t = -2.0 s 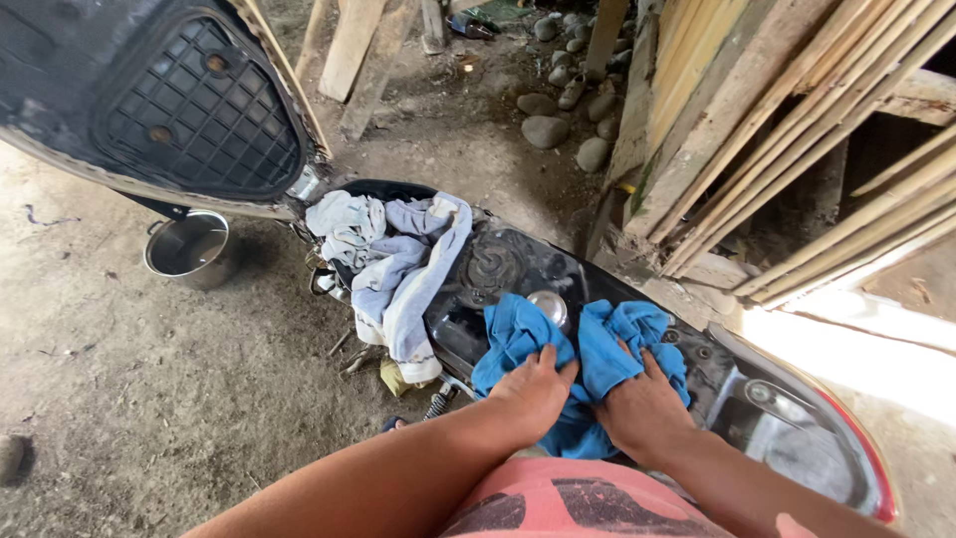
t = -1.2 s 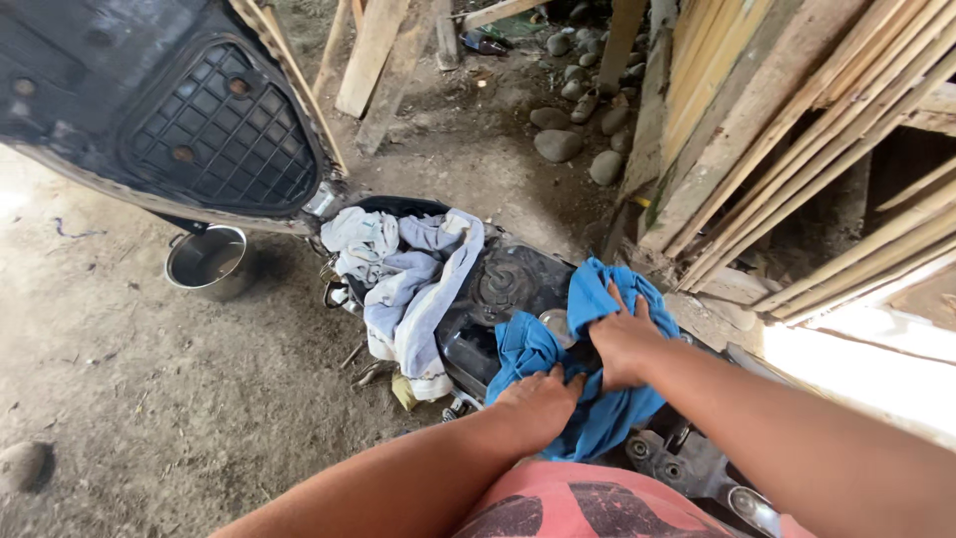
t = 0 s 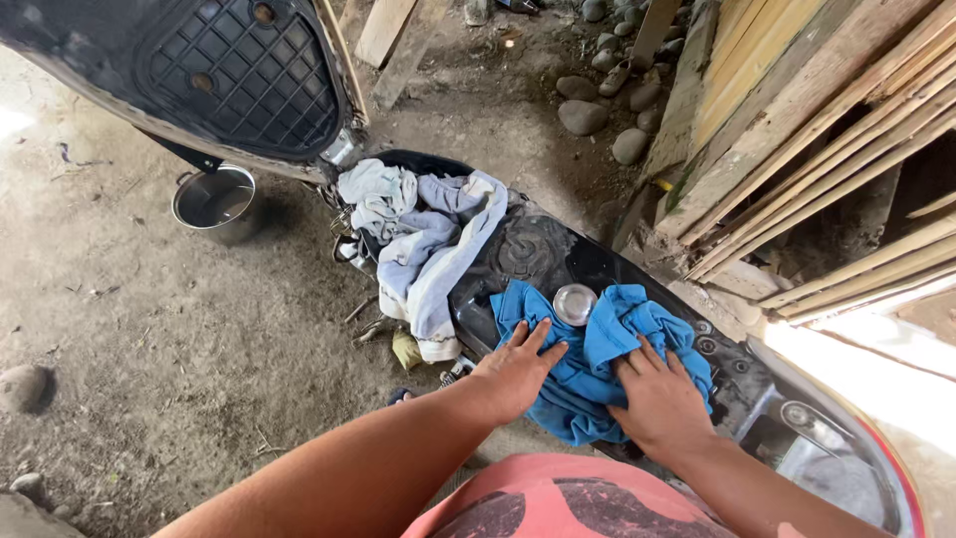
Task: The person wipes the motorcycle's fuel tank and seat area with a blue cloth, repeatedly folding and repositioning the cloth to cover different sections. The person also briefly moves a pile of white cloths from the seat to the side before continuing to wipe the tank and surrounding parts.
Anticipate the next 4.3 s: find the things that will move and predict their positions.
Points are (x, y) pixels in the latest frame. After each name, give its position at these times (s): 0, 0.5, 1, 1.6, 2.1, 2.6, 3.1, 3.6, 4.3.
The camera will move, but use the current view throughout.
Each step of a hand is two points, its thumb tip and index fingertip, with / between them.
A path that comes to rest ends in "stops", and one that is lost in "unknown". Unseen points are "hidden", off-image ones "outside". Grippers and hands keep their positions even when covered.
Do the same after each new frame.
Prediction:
blue cloth: (592, 363) (574, 351) (572, 359) (517, 347) (495, 320) (487, 327) (500, 300) (506, 308) (476, 311)
left hand: (524, 381)/(564, 343) (523, 356)/(517, 304) (535, 344)/(538, 280) (520, 284)/(536, 278) (460, 296)/(463, 267) (450, 318)/(454, 301) (456, 267)/(448, 254) (464, 288)/(472, 260) (452, 318)/(460, 288)
right hand: (615, 412)/(615, 354) (591, 402)/(588, 343) (576, 395)/(607, 312) (490, 372)/(532, 348) (527, 301)/(543, 263) (518, 326)/(519, 302) (567, 218)/(579, 203) (548, 258)/(561, 228) (470, 311)/(473, 265)

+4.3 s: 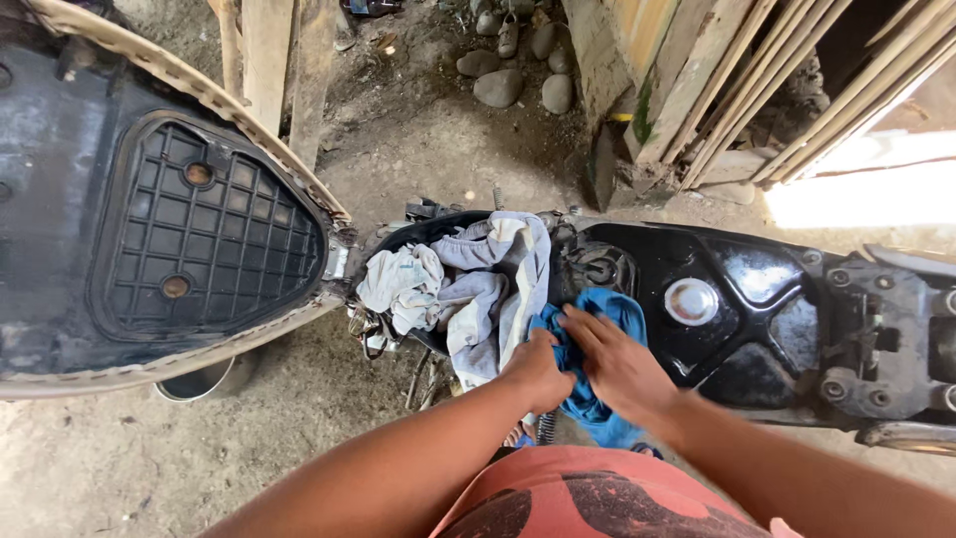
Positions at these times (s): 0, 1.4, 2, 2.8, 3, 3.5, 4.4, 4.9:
blue cloth: (593, 359) (601, 397) (663, 408) (677, 411) (680, 405) (671, 402) (664, 407) (662, 413)
left hand: (574, 380)/(546, 340) (559, 363)/(557, 339) (614, 389)/(619, 339) (619, 383)/(622, 343) (620, 377)/(626, 342) stops
right hand: (591, 364)/(564, 318) (621, 400)/(591, 345) (754, 412)/(747, 342) (747, 406)/(766, 338) (750, 380)/(770, 317) (747, 403)/(747, 325) (737, 422)/(760, 359) (758, 422)/(743, 357)

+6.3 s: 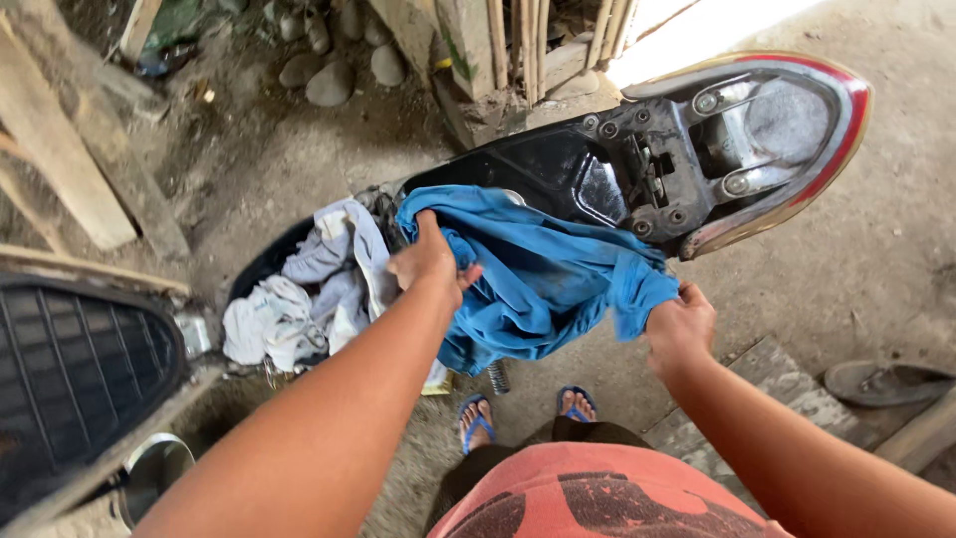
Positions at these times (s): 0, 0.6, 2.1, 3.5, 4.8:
blue cloth: (526, 272) (510, 279) (503, 268) (494, 256) (487, 248)
left hand: (421, 204)/(415, 259) (501, 280)/(502, 251) (506, 280)/(526, 182) (470, 255)/(466, 185) (461, 245)/(473, 180)
right hand: (651, 282)/(657, 281) (595, 279)/(633, 256) (578, 351)/(609, 278) (567, 276)/(565, 288) (534, 305)/(529, 310)

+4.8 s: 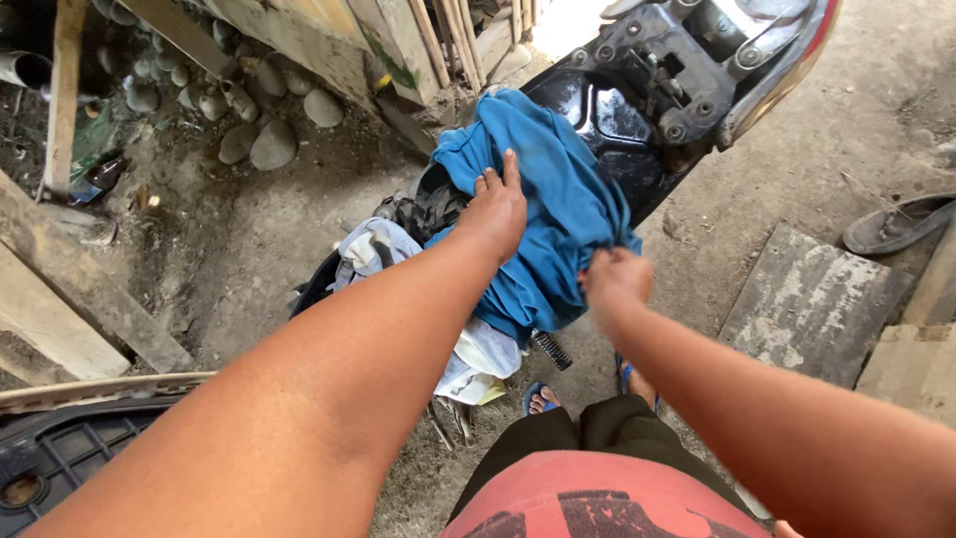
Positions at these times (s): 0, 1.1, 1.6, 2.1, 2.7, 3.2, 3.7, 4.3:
blue cloth: (533, 212) (530, 208) (509, 224) (487, 242) (544, 257) (529, 259) (508, 222) (513, 214)
left hand: (506, 218)/(501, 149) (504, 218)/(509, 163) (480, 244)/(480, 220) (480, 298)/(479, 275) (511, 312)/(494, 299) (519, 308)/(498, 294) (504, 239)/(475, 230) (534, 240)/(495, 238)
right hand: (597, 253)/(594, 259) (574, 267)/(569, 268) (538, 290)/(536, 295) (537, 288)/(533, 288) (522, 252)/(533, 184) (528, 264)/(532, 220) (480, 210)/(447, 172) (500, 205)/(467, 198)

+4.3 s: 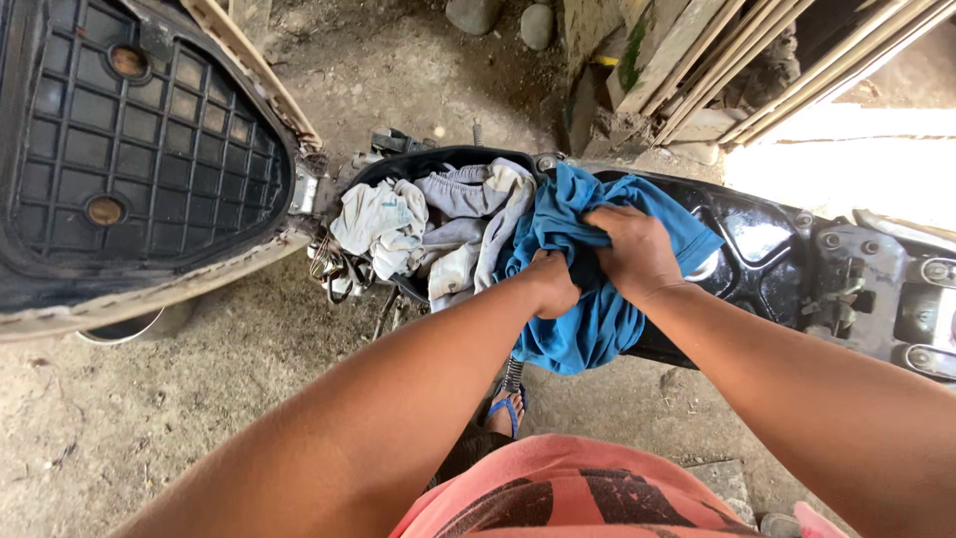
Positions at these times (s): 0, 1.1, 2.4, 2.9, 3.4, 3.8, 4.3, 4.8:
blue cloth: (595, 262) (589, 266) (599, 271) (596, 266) (606, 255) (594, 256) (597, 255) (574, 228)
left hand: (582, 293)/(553, 261) (567, 287)/(542, 254) (562, 293)/(544, 228) (568, 293)/(544, 236) (577, 284)/(548, 210) (575, 283)/(562, 209) (589, 248)/(576, 190) (534, 122)/(539, 117)
right hand: (602, 248)/(588, 218) (600, 246)/(598, 207) (595, 260)/(625, 206) (573, 242)/(609, 203) (597, 190)/(623, 160) (609, 180)/(652, 159) (653, 166)/(667, 176) (668, 166)/(688, 180)

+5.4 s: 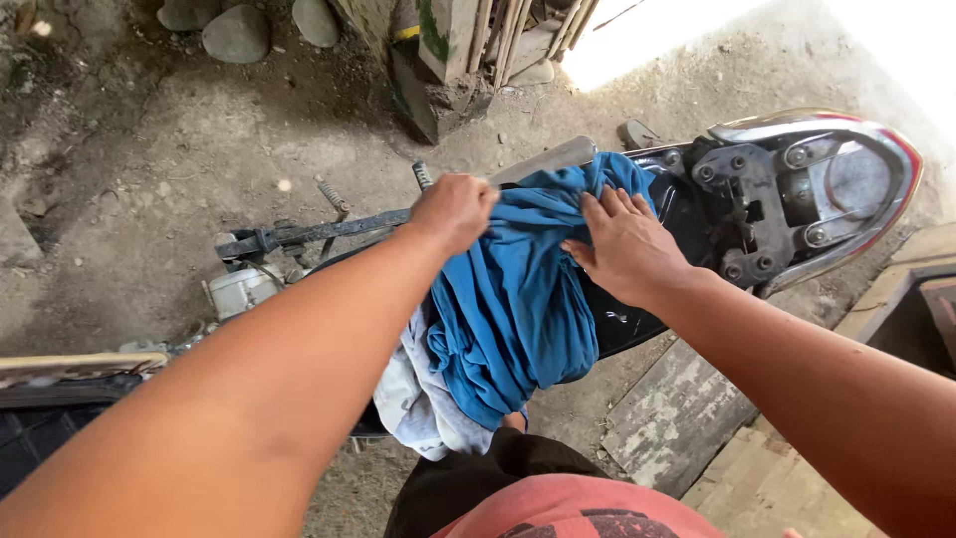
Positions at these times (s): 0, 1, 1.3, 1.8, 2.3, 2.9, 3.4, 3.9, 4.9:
blue cloth: (523, 284) (533, 278) (534, 277) (537, 275) (529, 281) (533, 281) (568, 269) (582, 274) (571, 285)
left hand: (497, 195)/(491, 199) (516, 218)/(491, 196) (502, 234)/(473, 221) (508, 237)/(480, 229) (509, 238)/(486, 224) (515, 175)/(507, 189) (576, 219)/(582, 167) (560, 207)/(541, 191) (611, 322)/(588, 286)
right hand: (564, 246)/(589, 194) (566, 246)/(577, 186) (563, 244)/(573, 186) (569, 244)/(576, 180) (562, 248)/(570, 187) (550, 237)/(593, 154) (598, 198)/(659, 142) (618, 198)/(621, 165) (611, 220)/(607, 170)

